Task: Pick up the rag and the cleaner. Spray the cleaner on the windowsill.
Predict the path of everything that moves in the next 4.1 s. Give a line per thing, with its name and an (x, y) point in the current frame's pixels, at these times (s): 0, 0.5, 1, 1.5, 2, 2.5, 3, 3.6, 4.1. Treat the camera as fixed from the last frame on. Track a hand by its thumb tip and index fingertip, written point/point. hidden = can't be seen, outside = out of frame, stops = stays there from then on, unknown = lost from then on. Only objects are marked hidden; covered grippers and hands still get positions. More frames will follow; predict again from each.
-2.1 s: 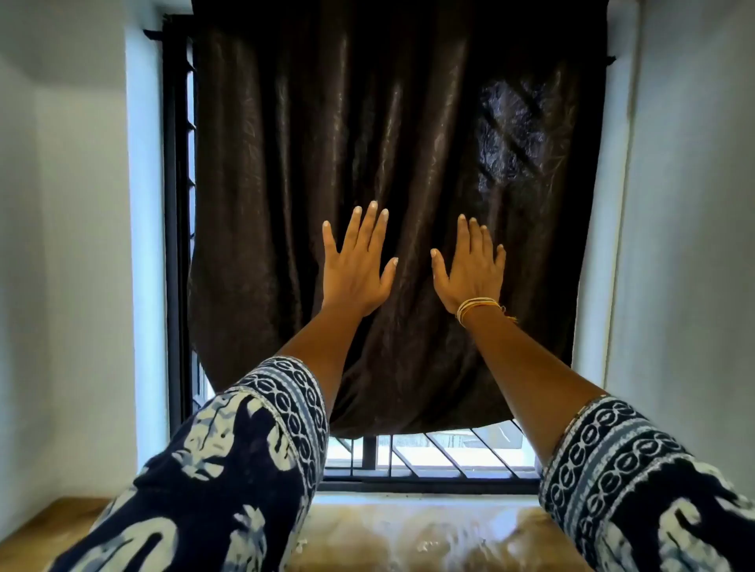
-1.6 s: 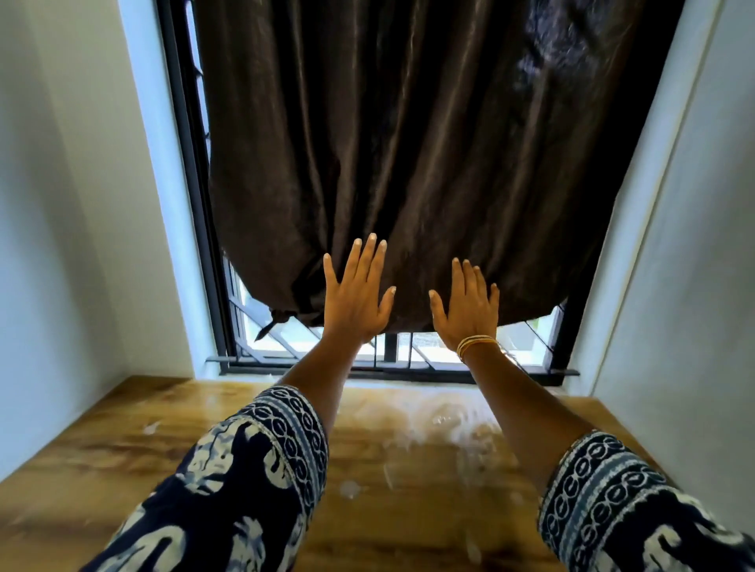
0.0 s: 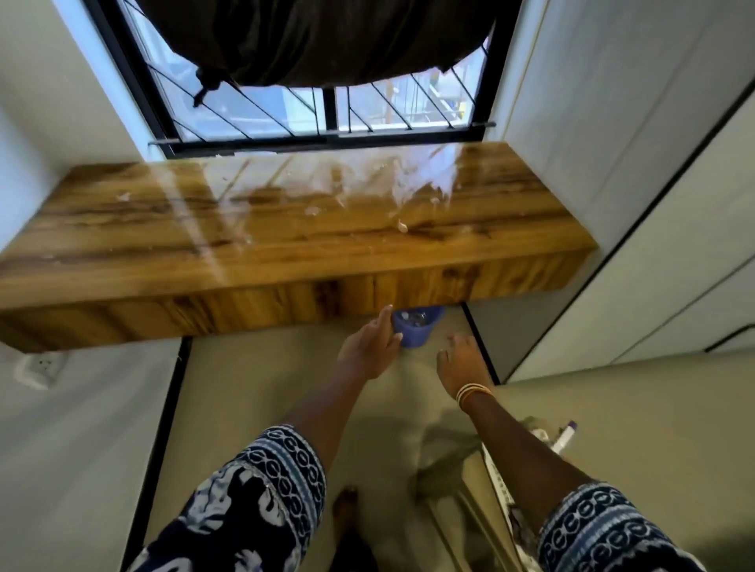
dark checkered rag: hidden (573, 536) (554, 524) (495, 498) (458, 488) (440, 475) (385, 373) (262, 202) (245, 154)
white spray bottle with blue trigger: (545, 446) (545, 446) (545, 446) (545, 446) (545, 446) (528, 463) (451, 366) (340, 240) (315, 179)
left hand: (401, 337)/(388, 311) (447, 463)/(433, 451) (436, 465)/(433, 471) (475, 464)/(481, 486) (455, 451)/(459, 471) (432, 437)/(434, 456) (371, 327)/(382, 339) (249, 172)/(278, 187) (219, 137)/(251, 151)
right hand: (446, 358)/(449, 346) (504, 500)/(512, 489) (519, 517)/(568, 525) (503, 513)/(500, 491) (531, 463)/(562, 471) (524, 446)/(530, 447) (430, 325)/(433, 334) (310, 181)/(306, 185) (277, 143)/(270, 148)

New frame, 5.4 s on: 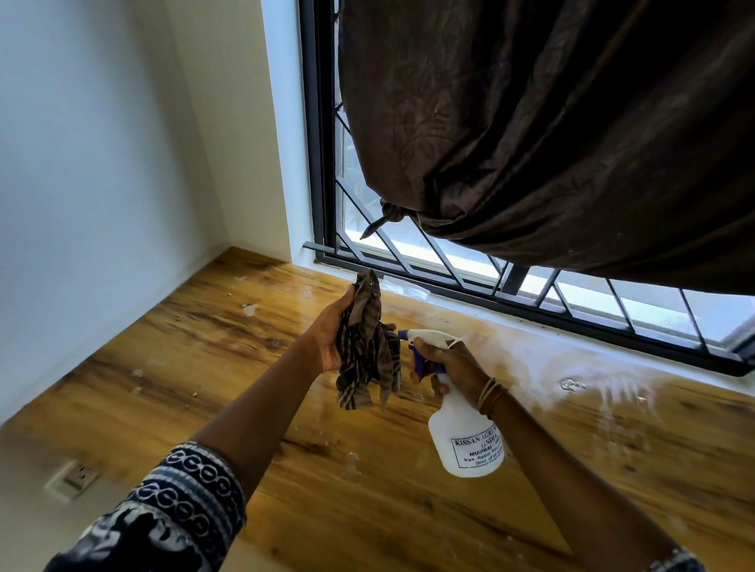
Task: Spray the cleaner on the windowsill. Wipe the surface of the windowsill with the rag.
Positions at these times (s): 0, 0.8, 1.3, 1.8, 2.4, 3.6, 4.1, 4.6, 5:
dark checkered rag: (366, 342) (368, 342) (376, 344) (379, 362) (345, 419) (260, 363) (161, 411) (183, 353) (197, 328)
white spray bottle with blue trigger: (460, 415) (465, 399) (470, 345) (466, 361) stops
left hand: (358, 289)/(386, 315) (361, 287)/(389, 313) (368, 292)/(395, 318) (367, 310)/(393, 335) (331, 360)/(343, 388) (94, 374)/(98, 365) (78, 402)/(82, 379) (62, 409)/(59, 392) (29, 441)/(25, 415)
right hand: (414, 342)/(406, 335) (445, 327)/(434, 325) (469, 302)/(465, 296) (450, 355)/(465, 361) (333, 386)/(324, 395) (238, 355)/(248, 337) (126, 434)/(129, 402) (148, 363)/(153, 341) (169, 319)/(170, 306)

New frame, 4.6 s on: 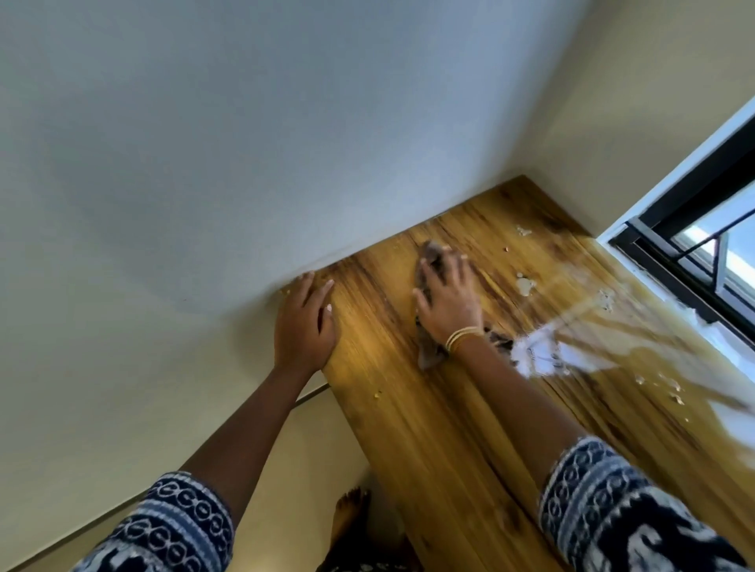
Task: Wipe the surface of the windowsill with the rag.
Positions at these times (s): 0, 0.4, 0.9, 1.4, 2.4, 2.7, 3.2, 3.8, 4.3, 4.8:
dark checkered rag: (439, 304) (458, 276) (343, 320) (369, 360) (578, 280) (521, 268) (544, 236) (528, 217) (548, 293) (632, 308)
left hand: (324, 308)/(325, 283) (294, 326)/(296, 293) (270, 344)/(274, 307) (279, 329)/(284, 302) (447, 254)/(447, 228) stops
right hand: (405, 298)/(414, 270) (438, 252)/(441, 232) (319, 320)/(303, 296) (340, 377)/(326, 339) (570, 275)/(581, 256) (504, 249)/(518, 232) (512, 224)/(521, 205) (512, 207)/(523, 197) (524, 274)/(538, 250) (607, 287)/(616, 266)

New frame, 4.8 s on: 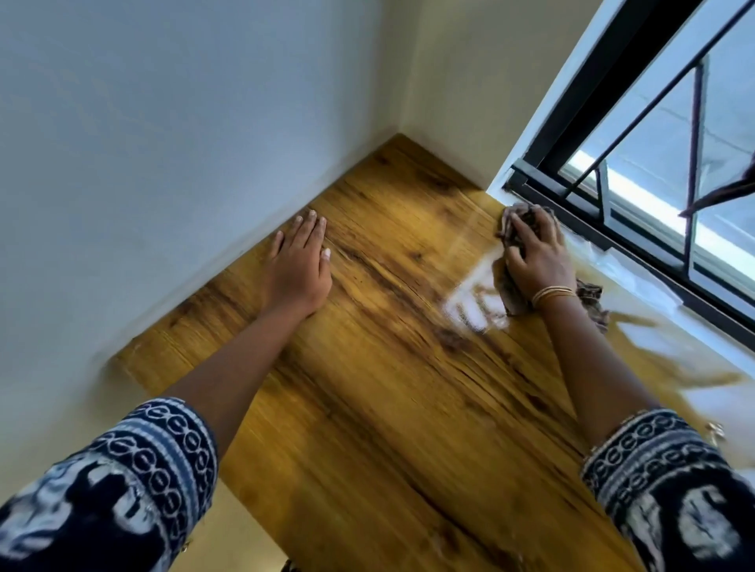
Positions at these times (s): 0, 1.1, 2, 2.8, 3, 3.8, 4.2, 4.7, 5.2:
dark checkered rag: (531, 262) (378, 363) (393, 214) (531, 277) (460, 379) (540, 418) (600, 333) (492, 445) (538, 360)
left hand: (322, 250)/(318, 218) (284, 292)/(281, 258) (211, 332)/(219, 299) (299, 390)/(312, 355) (321, 399)/(332, 364) (378, 411)/(383, 367) (398, 375)/(399, 333) stops
right hand: (503, 246)/(509, 218) (356, 402)/(310, 370) (379, 211)/(375, 183) (497, 284)/(498, 247) (419, 419)/(400, 375) (490, 455)/(473, 413) (580, 335)/(573, 303) (462, 477)/(430, 451) (482, 385)/(463, 350)

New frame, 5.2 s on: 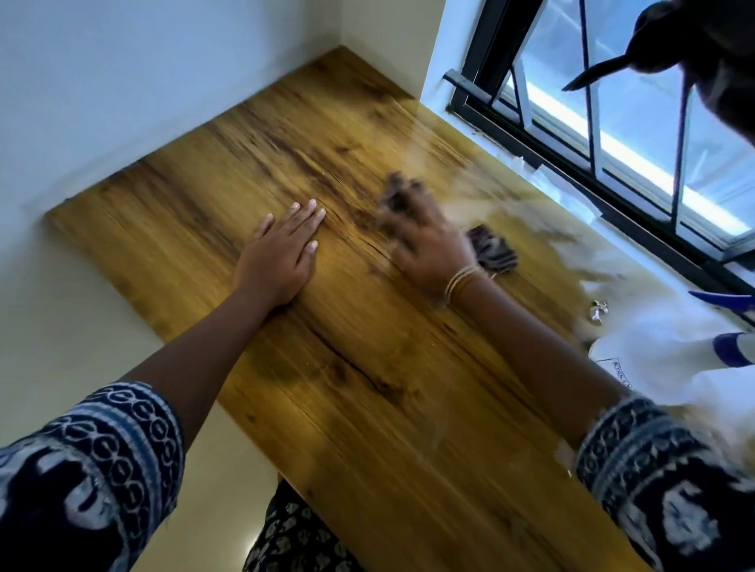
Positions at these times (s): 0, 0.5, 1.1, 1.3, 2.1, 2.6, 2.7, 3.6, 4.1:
dark checkered rag: (436, 230) (469, 155) (435, 301) (521, 267) (474, 382) (498, 380) (554, 366) (454, 316) (532, 266)
left hand: (310, 241)/(317, 207) (309, 240)/(318, 207) (304, 274)/(307, 237) (271, 314)/(280, 277) (274, 364)/(286, 320) (307, 367)/(318, 326) (316, 365)/(328, 326) (384, 281)/(399, 249) (384, 277)/(400, 246)
right hand: (385, 253)/(371, 223) (441, 152)/(447, 130) (410, 310)/(393, 280) (485, 260)/(496, 231) (435, 386)/(428, 341) (478, 390)/(475, 348) (521, 350)/(538, 317) (424, 327)/(410, 291) (495, 261)/(506, 232)

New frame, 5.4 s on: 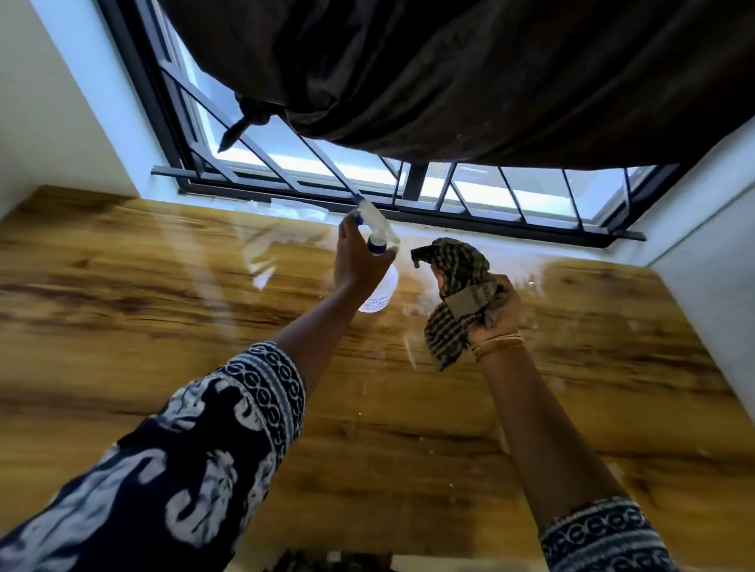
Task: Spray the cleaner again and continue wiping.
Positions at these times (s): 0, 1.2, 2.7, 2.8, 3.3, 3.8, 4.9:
dark checkered rag: (458, 297) (456, 289) (306, 278) (303, 280) (317, 291) (407, 265) (356, 245)
white spray bottle with blue trigger: (377, 269) (349, 323) (157, 288) (156, 290) stops
left hand: (393, 250)/(360, 218) (396, 293)/(403, 296) (164, 253)/(176, 230) (162, 255)/(174, 236) (165, 285)/(136, 277) (293, 305)/(280, 299) (274, 318)/(276, 291)
right hand: (483, 276)/(490, 291) (475, 261)/(442, 251) (321, 246)/(287, 241) (319, 247)/(285, 244) (332, 259)/(316, 268) (404, 243)/(391, 228) (333, 255)/(327, 236)

